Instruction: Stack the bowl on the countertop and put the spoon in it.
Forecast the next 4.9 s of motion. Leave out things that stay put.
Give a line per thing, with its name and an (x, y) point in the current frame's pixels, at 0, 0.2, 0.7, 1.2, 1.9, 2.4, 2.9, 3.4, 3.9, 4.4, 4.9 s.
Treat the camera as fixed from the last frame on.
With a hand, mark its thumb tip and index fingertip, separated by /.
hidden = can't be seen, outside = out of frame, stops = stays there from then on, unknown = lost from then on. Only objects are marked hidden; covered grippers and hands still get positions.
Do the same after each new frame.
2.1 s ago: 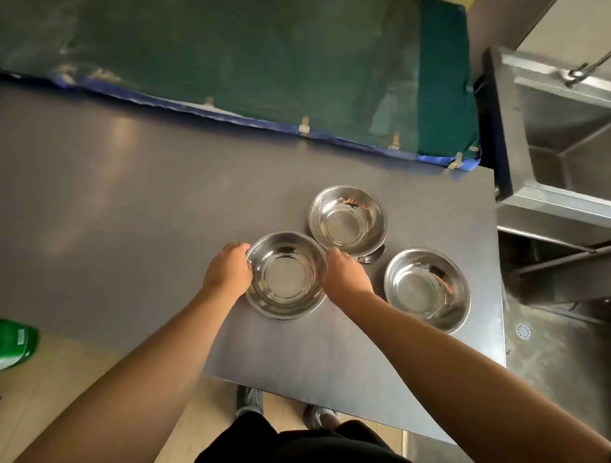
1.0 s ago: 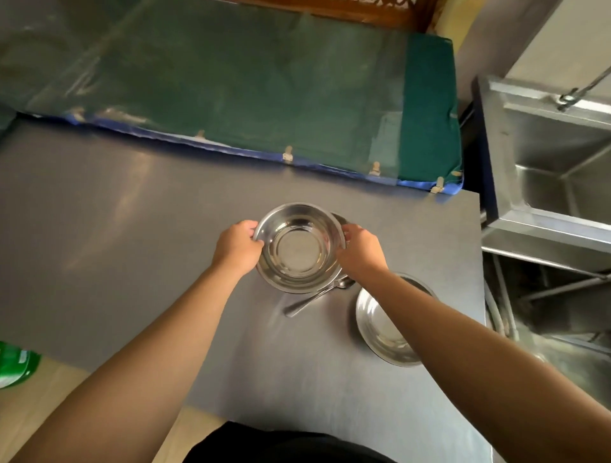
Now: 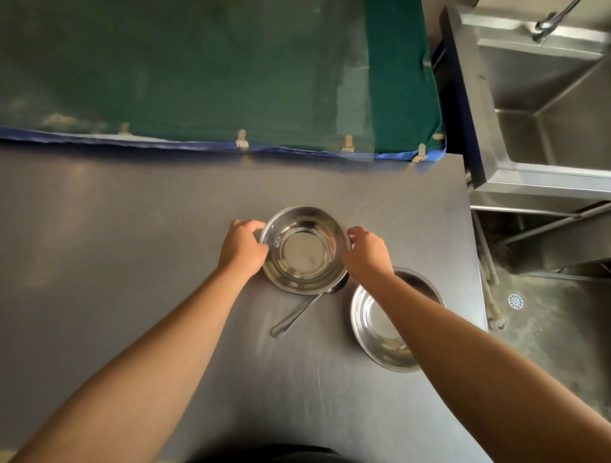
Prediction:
stainless steel bowl: (305, 250) (304, 250) (301, 251) (355, 266) (405, 317) (406, 327) (400, 327) (391, 333) (379, 336) (367, 331) (366, 332)
metal spoon: (309, 305) (309, 305) (309, 305) (309, 305) (309, 305) (309, 305) (309, 305) (322, 304) (318, 297) (350, 327) (358, 344)
left hand: (260, 246)/(265, 227) (263, 245)/(259, 224) (256, 249)/(259, 230) (309, 260)/(317, 242) (360, 308)/(366, 289) (361, 319)/(363, 302) (334, 311)/(331, 296) (311, 307)/(305, 298) (305, 303)/(303, 304) (338, 333)/(336, 332) (345, 342)/(344, 341)
right hand: (349, 245)/(350, 232) (344, 246)/(349, 233) (345, 252)/(347, 238) (408, 267)/(409, 250) (457, 320)/(455, 307) (459, 330)/(456, 315) (452, 335)/(450, 319) (437, 341)/(438, 329) (426, 343)/(426, 330) (411, 338)/(412, 323) (407, 332)/(411, 324)

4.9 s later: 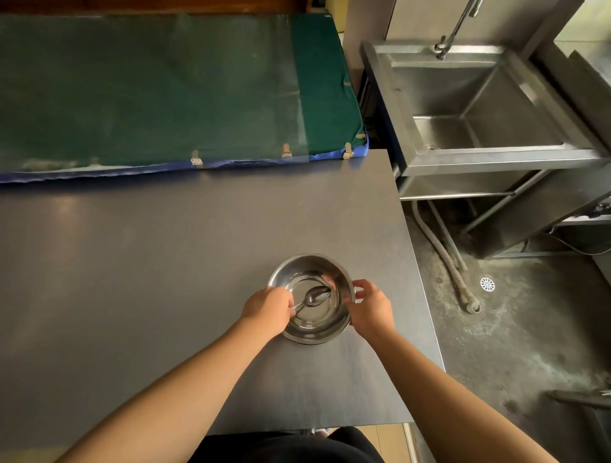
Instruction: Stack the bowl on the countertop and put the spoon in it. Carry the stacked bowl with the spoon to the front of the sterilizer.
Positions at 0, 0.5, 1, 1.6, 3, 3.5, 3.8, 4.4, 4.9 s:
stainless steel bowl: (311, 298) (313, 298) (310, 299) (302, 290) hidden hidden hidden hidden hidden
metal spoon: (301, 305) (301, 304) (294, 304) (278, 294) hidden hidden hidden hidden hidden
left hand: (291, 306)/(291, 307) (286, 289)/(285, 280) (268, 286)/(277, 281) (263, 269)/(269, 250) unknown
right hand: (344, 290)/(349, 286) (344, 291)/(356, 283) (352, 310)/(353, 298) (347, 320)/(353, 302) unknown

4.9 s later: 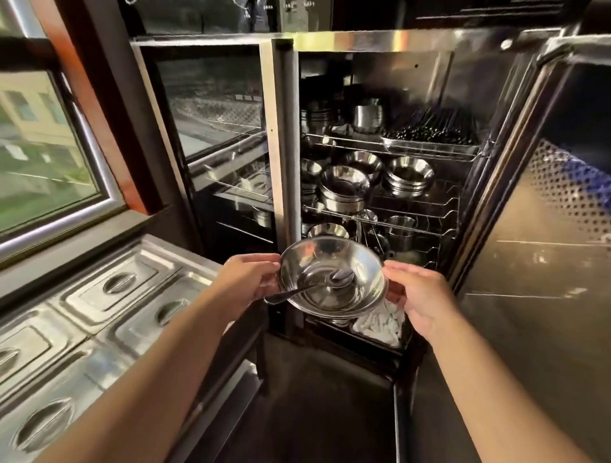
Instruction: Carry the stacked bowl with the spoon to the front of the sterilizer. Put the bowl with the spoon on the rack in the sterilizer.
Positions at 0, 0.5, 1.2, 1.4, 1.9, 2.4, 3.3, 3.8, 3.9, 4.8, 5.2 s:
stainless steel bowl: (333, 278) (379, 226) (410, 198) (411, 201) (416, 207) stops
metal spoon: (310, 287) (362, 230) (396, 200) (398, 204) (404, 210) (404, 206) (401, 209) (400, 203) (398, 194) (374, 246) (372, 252)
left hand: (277, 270)/(282, 262) (340, 216)/(345, 212) (390, 187)/(391, 191) (393, 188)/(393, 195) (394, 199)/(398, 205) (382, 209)/(383, 205) (360, 227)/(356, 218) stops
right hand: (380, 272)/(382, 265) (415, 230)/(418, 226) (437, 204)/(441, 211) (436, 206)/(439, 210) (436, 212)/(445, 213) (436, 207)/(444, 203) (412, 213)/(406, 214) (417, 210)/(407, 210) (410, 201)/(403, 201) (384, 257)/(378, 252) (382, 255)/(378, 255)

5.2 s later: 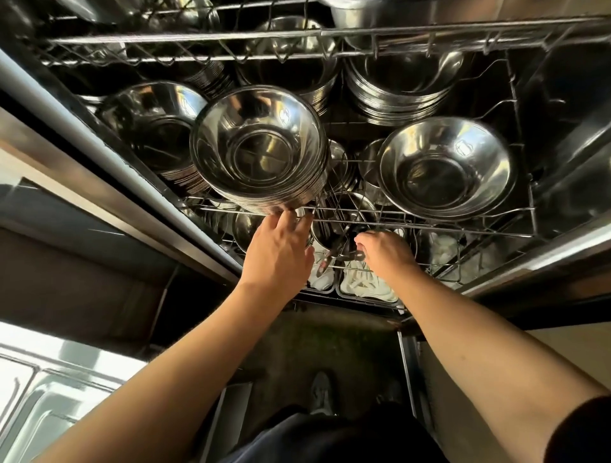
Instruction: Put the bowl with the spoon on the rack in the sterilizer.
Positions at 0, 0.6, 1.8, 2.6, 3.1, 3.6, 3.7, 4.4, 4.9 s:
stainless steel bowl: (445, 169) (445, 169) (437, 170) (406, 173) (391, 175) (390, 175) (391, 176) (380, 175) (380, 175)
left hand: (314, 242)/(305, 212) (317, 246)/(306, 212) (434, 230)/(410, 147) (398, 222)/(374, 151) (382, 223)/(360, 160) (393, 231)/(359, 162) (390, 231)/(360, 162) (376, 215)/(368, 174) (573, 265)/(555, 218)
right hand: (369, 248)/(361, 246) (373, 253)/(360, 247) (432, 226)/(520, 138) (402, 237)/(453, 161) (385, 236)/(439, 157) (399, 236)/(430, 148) (398, 236)/(434, 150) (414, 217)/(434, 181) outside

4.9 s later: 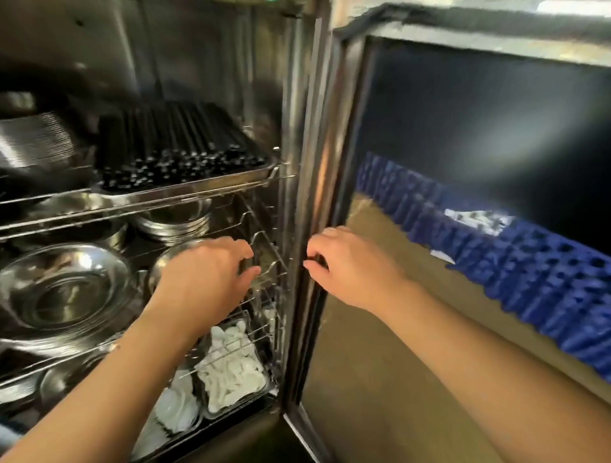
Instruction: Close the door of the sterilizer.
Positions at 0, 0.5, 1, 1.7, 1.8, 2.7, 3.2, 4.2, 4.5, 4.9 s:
glass sterilizer door with metal handle: (468, 258) (468, 258) (603, 434) outside outside (178, 419) (156, 304) (126, 248) (131, 246) (136, 248)
left hand: (260, 266)/(250, 253) outside unknown
right hand: (303, 257)/(311, 255) outside outside outside outside unknown

